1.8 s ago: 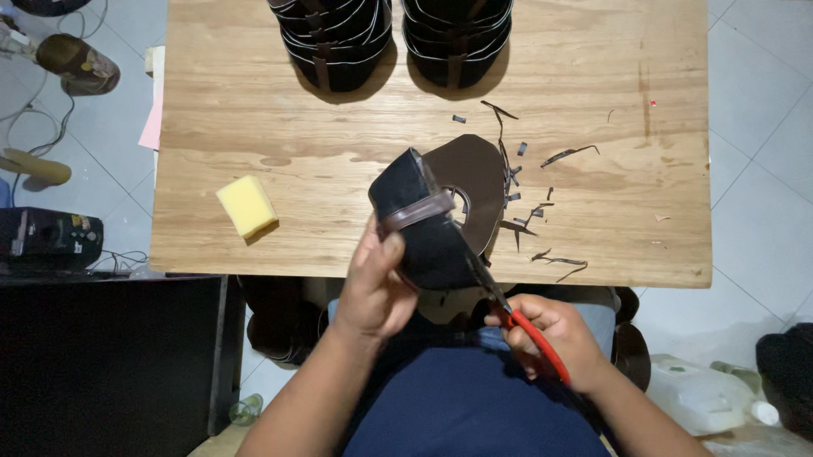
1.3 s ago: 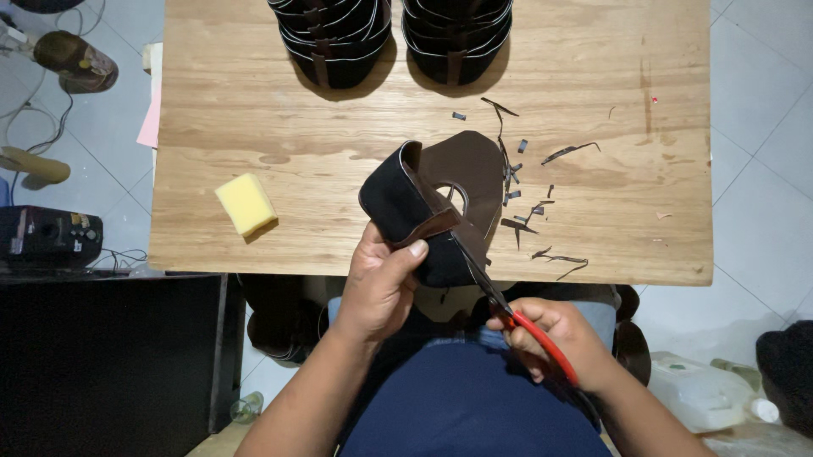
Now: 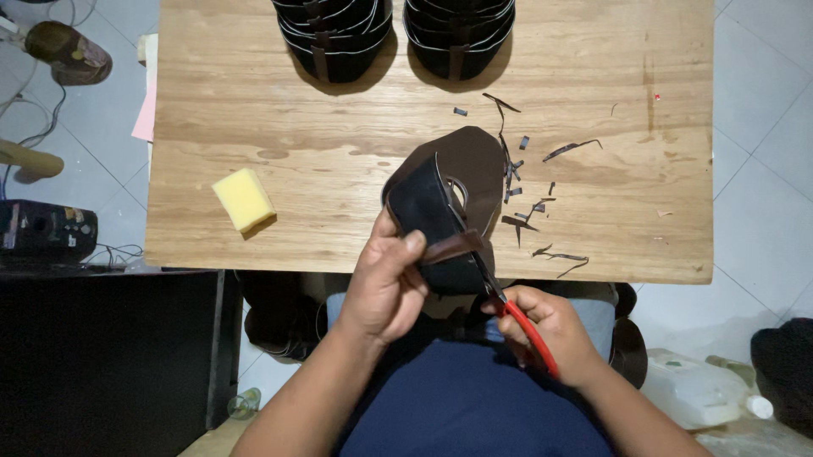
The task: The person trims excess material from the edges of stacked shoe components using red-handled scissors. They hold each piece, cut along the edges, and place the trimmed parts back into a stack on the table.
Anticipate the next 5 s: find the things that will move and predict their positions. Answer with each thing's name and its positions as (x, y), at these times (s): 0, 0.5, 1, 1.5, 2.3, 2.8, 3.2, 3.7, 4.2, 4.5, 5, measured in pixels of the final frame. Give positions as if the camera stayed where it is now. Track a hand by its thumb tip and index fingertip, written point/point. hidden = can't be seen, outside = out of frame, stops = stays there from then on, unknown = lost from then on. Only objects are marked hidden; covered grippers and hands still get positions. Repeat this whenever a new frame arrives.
red-handled scissors: (499, 298) (505, 296) (517, 285) (513, 296) (595, 134) outside outside (403, 241) (507, 266) (573, 271) (504, 301)
black shoe upper with brown lining: (434, 228) (448, 243) (448, 235) (443, 232) (495, 67) outside outside outside stops
black shoe upper with brown lining: (466, 171) (466, 171) (466, 171) (466, 171) (466, 171) (466, 171) (466, 171) (410, 191) (414, 267) (465, 282) (412, 276)
left hand: (422, 240)/(420, 192) (442, 250)/(432, 204) (442, 244)/(436, 200) (438, 241)/(429, 191) (432, 259)/(425, 220) (374, 273)/(377, 257) (384, 271)/(388, 259) (404, 275)/(394, 256) (458, 321)/(465, 297) (479, 324)/(485, 292) (433, 272)/(421, 220)
right hand: (500, 320)/(489, 312) (503, 321)/(496, 309) (510, 317)/(504, 295) (507, 322)/(504, 312) (532, 165)/(573, 142) outside outside (421, 252)/(419, 223) (471, 312)/(485, 259) (507, 307)/(526, 259) (513, 340)/(501, 324)

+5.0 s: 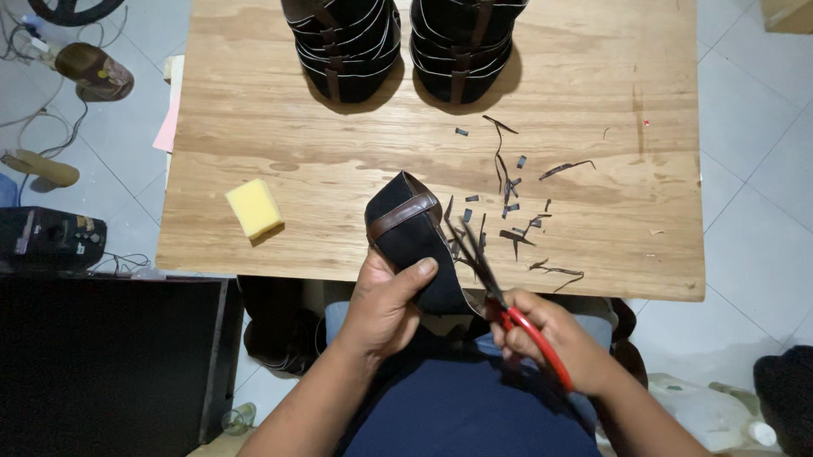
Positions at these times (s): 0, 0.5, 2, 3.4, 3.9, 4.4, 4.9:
red-handled scissors: (498, 300) (492, 309) (491, 312) (489, 305) (508, 282) (496, 298) (494, 292)
black shoe upper with brown lining: (414, 241) (414, 243) (421, 233) (430, 248) (435, 243) (430, 242) (426, 237)
right hand: (506, 334)/(496, 323) (501, 330)/(482, 330) (501, 330)/(485, 337) (487, 326)/(480, 321) (501, 302)/(492, 295) (492, 324)/(488, 309) (486, 321)/(485, 299)

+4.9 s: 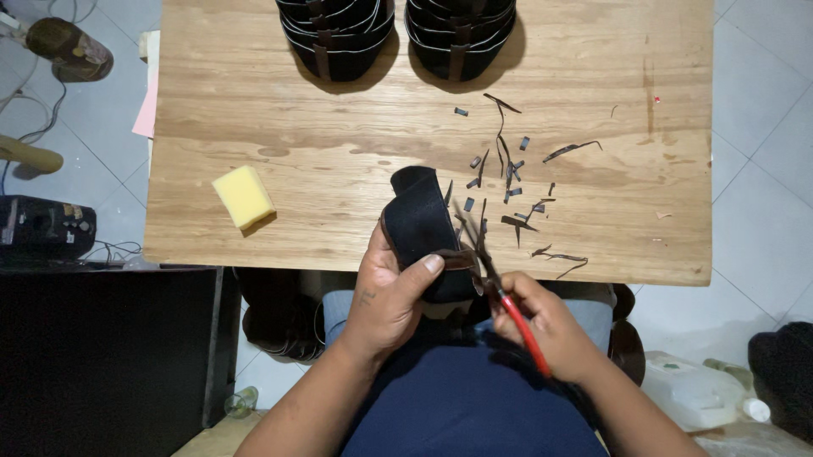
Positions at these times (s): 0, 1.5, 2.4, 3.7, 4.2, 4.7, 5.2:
red-handled scissors: (498, 289) (524, 233) outside (395, 134) (298, 115) stops
black shoe upper with brown lining: (426, 235) (441, 221) outside outside outside hidden hidden
small bunch of nested shoe uppers: hidden hidden hidden hidden outside outside (447, 148)
left hand: (439, 261)/(427, 208) (414, 256)/(446, 218) (356, 259)/(369, 254) (343, 206)/(333, 192) (341, 193)/(333, 186) (342, 196)/(332, 188) (409, 235)/(378, 190)
right hand: (490, 321)/(489, 297) (483, 290)/(498, 253) outside (436, 166)/(441, 142) (430, 9)/outside outside (469, 220)/(471, 202)

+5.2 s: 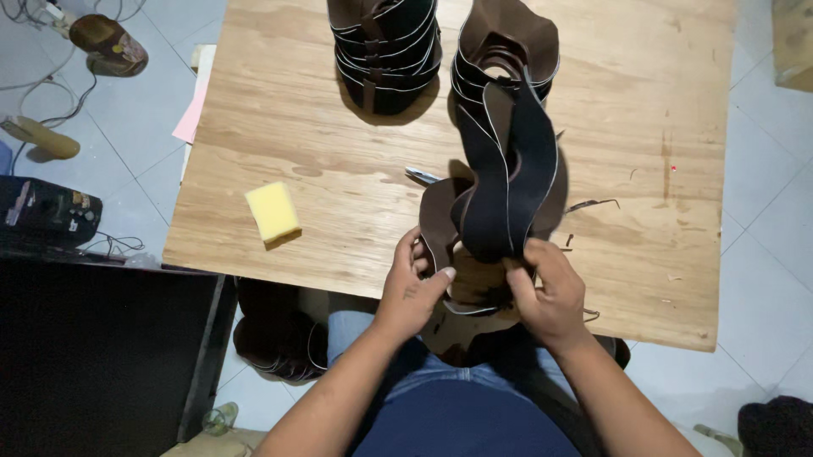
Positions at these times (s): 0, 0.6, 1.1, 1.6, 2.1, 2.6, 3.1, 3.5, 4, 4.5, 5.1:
small bunch of nested shoe uppers: (498, 197) (482, 223) (498, 240) (488, 250) (497, 250) (500, 243) (510, 238) (550, 332) (519, 324) (493, 311) (599, 38)
left hand: (448, 272)/(420, 225) (433, 258)/(437, 241) (482, 309)/(438, 249) (465, 296)/(443, 261) (464, 294)/(438, 259) (467, 311)/(447, 261) (491, 317)/(465, 250) (444, 283)/(435, 241) (448, 297)/(448, 258) (428, 290)/(426, 248) (386, 202)/(380, 193)
right hand: (514, 266)/(519, 250) (480, 303)/(488, 282) (487, 322)/(494, 309) (488, 304)/(479, 303) (474, 302)/(471, 285) (480, 315)/(472, 279) (482, 344)/(497, 281) (680, 319)/(628, 346) (624, 345)/(571, 352) (629, 362)/(539, 317) (563, 125)/(601, 99)

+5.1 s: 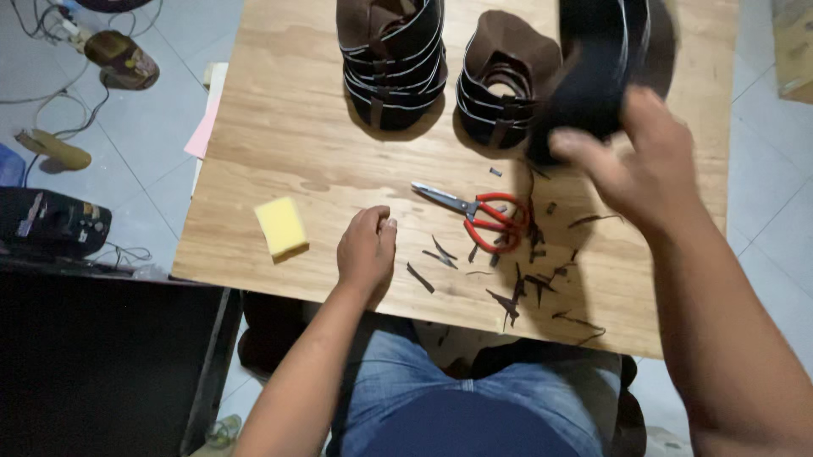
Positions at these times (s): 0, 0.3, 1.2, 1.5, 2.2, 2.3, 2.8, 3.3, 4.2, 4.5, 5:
small bunch of nested shoe uppers: (603, 70) outside (519, 7) (517, 9) hidden hidden hidden hidden hidden hidden hidden
stack of black shoe uppers: (506, 83) (506, 83) (506, 83) (506, 83) (499, 56) (500, 57) outside (230, 23) (261, 72) stops
left hand: (394, 220)/(388, 211) (398, 219)/(390, 208) (398, 218)/(387, 207) (398, 218)/(387, 205) (392, 217)/(381, 206) (391, 217)/(381, 208) (386, 218)/(375, 207) (379, 211)/(373, 210) (373, 228)/(368, 215) (363, 221)/(358, 217) (364, 222)/(359, 208)
right hand: (569, 151)/(606, 126) (498, 40)/(519, 27) (479, 44)/(489, 41) (463, 129)/(483, 66) (468, 144)/(491, 106) (467, 144)/(492, 108) (453, 61)/(497, 50) (247, 105)/(240, 87) (275, 147)/(279, 117) (351, 204)/(353, 186) (337, 194)/(346, 176)

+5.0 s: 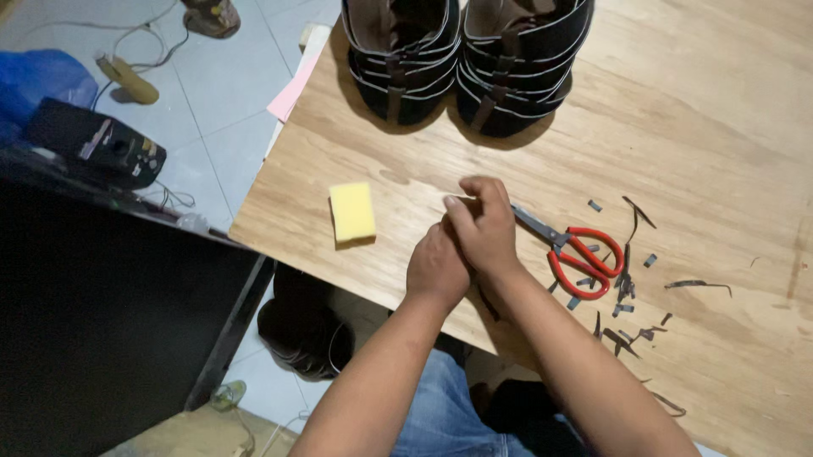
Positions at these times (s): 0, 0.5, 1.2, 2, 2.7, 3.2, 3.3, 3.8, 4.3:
stack of black shoe uppers: (403, 56) (399, 12) (529, 5) (593, 53) (587, 50) (582, 54) (575, 56) (497, 60) (501, 114)
stack of black shoe uppers: (522, 63) (522, 63) (522, 63) (522, 63) (522, 63) (477, 0) (456, 11) (384, 28) (386, 99)
left hand: (466, 235)/(460, 218) (472, 228)/(467, 218) (476, 231)/(469, 214) (477, 234)/(469, 219) (498, 105)/outside (498, 63)/outside (486, 73)/(477, 0) (426, 78)/outside (327, 176)/(253, 125)
right hand: (448, 198)/(462, 180) (401, 117)/(400, 47) (485, 98)/(501, 62) (532, 124)/(559, 97) (512, 128)/(553, 75) (519, 131)/(553, 80) (517, 129)/(549, 84) (466, 146)/(473, 90) (385, 227)/(395, 182)

